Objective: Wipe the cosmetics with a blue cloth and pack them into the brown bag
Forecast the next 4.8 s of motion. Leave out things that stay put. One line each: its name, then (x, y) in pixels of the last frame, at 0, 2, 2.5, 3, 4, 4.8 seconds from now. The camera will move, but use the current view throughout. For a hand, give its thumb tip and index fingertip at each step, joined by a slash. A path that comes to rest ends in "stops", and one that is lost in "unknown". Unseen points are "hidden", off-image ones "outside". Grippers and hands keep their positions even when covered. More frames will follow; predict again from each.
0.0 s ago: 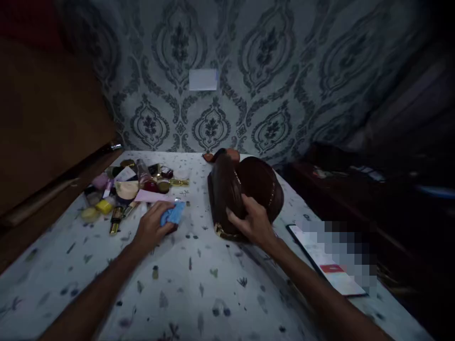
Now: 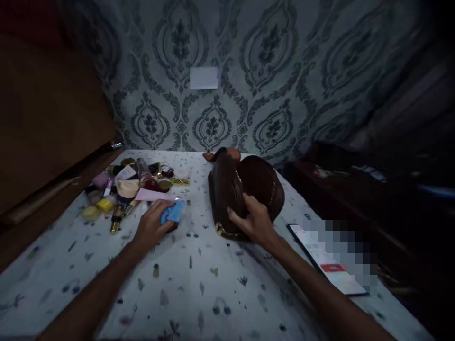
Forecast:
blue cloth: (173, 212) hidden hidden (174, 222) (161, 236) (166, 249)
red jar with metallic lid: hidden (176, 226) (195, 217) (186, 229) (178, 226) (179, 225)
right hand: (229, 206)/(231, 203) (166, 245)/(177, 209) (193, 219)/(193, 211) (185, 221)/(184, 224) (172, 237)/(178, 213) (177, 228)/(176, 217)

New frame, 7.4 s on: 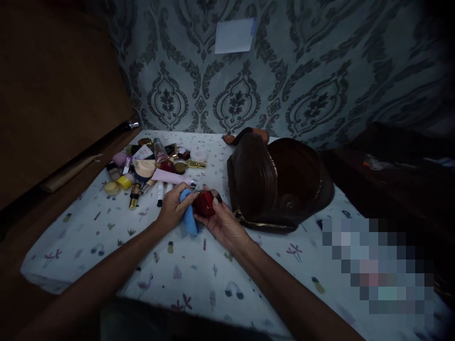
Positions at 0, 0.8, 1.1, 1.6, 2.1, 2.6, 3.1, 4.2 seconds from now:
left hand: (197, 191)/(189, 199) (195, 192)/(191, 187) (198, 200)/(201, 197) (197, 199)/(201, 197) (202, 206)/(204, 196) (195, 196)/(199, 193) (192, 199)/(198, 199) (197, 205)/(206, 203)
right hand: (212, 199)/(207, 189) (204, 201)/(206, 202) (207, 197)/(208, 193) (205, 198)/(205, 194) (207, 192)/(208, 203) (201, 206)/(203, 196) (203, 200)/(207, 194) (217, 188)/(210, 196)

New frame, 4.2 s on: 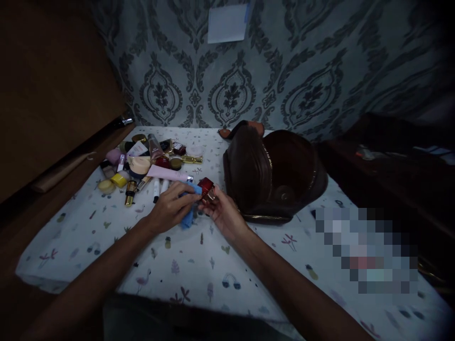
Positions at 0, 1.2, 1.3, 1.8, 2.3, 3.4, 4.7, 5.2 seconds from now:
blue cloth: (189, 210) (184, 214) (184, 214) (185, 211) (194, 194) (243, 178) (241, 179) (250, 187)
red jar with metallic lid: (207, 192) (199, 193) (197, 192) (203, 195) (207, 201) (309, 137) hidden hidden
brown leather bag: (272, 174) (272, 174) (272, 174) (272, 174) (272, 174) (272, 174) (256, 181) (251, 177)
left hand: (193, 200)/(202, 198) (186, 190)/(193, 185) (189, 191)/(195, 186) (189, 189)/(191, 187) (193, 200)/(203, 206) (251, 127)/(261, 127) (260, 154)/(263, 154) (269, 156)/(269, 156)
right hand: (212, 182)/(206, 191) (200, 198)/(204, 184) (195, 204)/(207, 180) (195, 204)/(205, 186) (194, 209)/(201, 189) (291, 153)/(312, 120) (245, 146)/(250, 144) (240, 154)/(251, 147)

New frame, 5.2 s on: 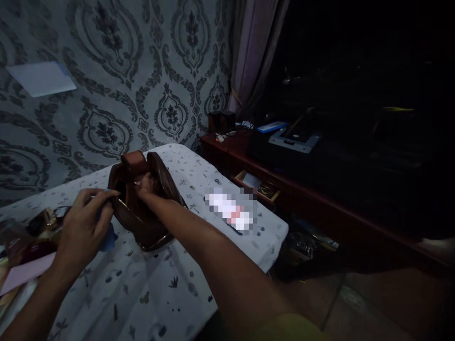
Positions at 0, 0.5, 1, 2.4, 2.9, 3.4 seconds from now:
blue cloth: (108, 237) (110, 238) (98, 282) hidden (68, 303) (81, 299)
pink tube with silver cap: (30, 271) (30, 271) (30, 271) (81, 272) (80, 279) (90, 266)
left hand: (111, 200)/(122, 195) (110, 202)/(122, 192) (99, 256)/(110, 248) (77, 263)/(86, 254) (58, 263)/(74, 278) (76, 255)/(82, 272)
right hand: (132, 187)/(141, 175) (122, 175)/(114, 176) (93, 292)/(69, 314) (91, 275)/(92, 267) (74, 292)/(84, 272) (88, 262)/(98, 250)

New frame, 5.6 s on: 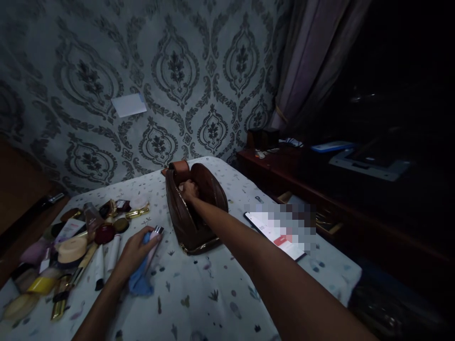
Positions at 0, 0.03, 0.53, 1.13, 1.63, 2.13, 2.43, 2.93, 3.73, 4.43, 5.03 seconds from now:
blue cloth: (140, 277) (140, 277) (141, 277) (133, 275) (122, 280) (120, 262) (108, 243) (109, 235) (116, 246) (106, 241) (115, 234)
pink tube with silver cap: (151, 245) (151, 245) (152, 246) (142, 247) (134, 253) (124, 262) (121, 264) (122, 262) (113, 265) (85, 284) (85, 284)
slim gold cosmetic tube: (138, 211) (138, 211) (138, 211) (138, 211) (138, 211) (138, 211) (138, 211) (138, 211) (139, 226) (113, 235) (113, 235)
left hand: (160, 234)/(158, 234) (160, 234)/(158, 234) (159, 234)/(158, 234) (144, 240)/(150, 235) (141, 241)/(142, 234) (125, 222)/(129, 219) (119, 209)/(127, 204) (121, 208)/(128, 203) (138, 216)/(144, 210) (123, 210)/(124, 210) (138, 205)/(129, 205)

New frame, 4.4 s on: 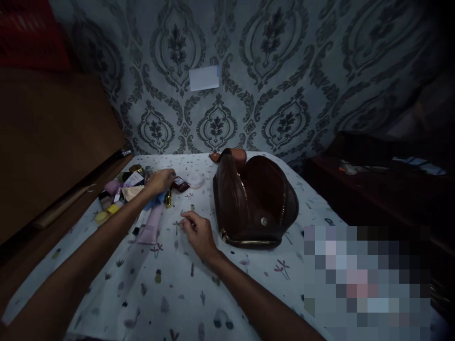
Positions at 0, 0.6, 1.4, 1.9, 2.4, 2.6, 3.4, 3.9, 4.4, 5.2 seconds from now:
blue cloth: (158, 199) (163, 196) (178, 214) (186, 230) (179, 225) (181, 226) (179, 222) (181, 220) (175, 221) (186, 221)
small dark bottle with white cap: (181, 184) (181, 184) (199, 211) (195, 217) (183, 223) (185, 226) (182, 228) (174, 238) (169, 233) (169, 231)
left hand: (176, 178)/(175, 179) (186, 178)/(178, 176) (198, 193)/(196, 195) (195, 204)/(199, 199) (184, 199)/(185, 198) (188, 206)/(184, 194) (176, 221)/(182, 215) (176, 225)/(186, 215) (171, 223)/(181, 210) (179, 232)/(192, 216)
right hand: (184, 220)/(178, 217) (198, 212)/(199, 203) (191, 214)/(196, 198) (190, 220)/(195, 200) (189, 219)/(193, 209) (191, 222)/(194, 213) (193, 222)/(194, 213) (186, 234)/(190, 214) (191, 226)/(190, 219) (191, 226)/(197, 227)

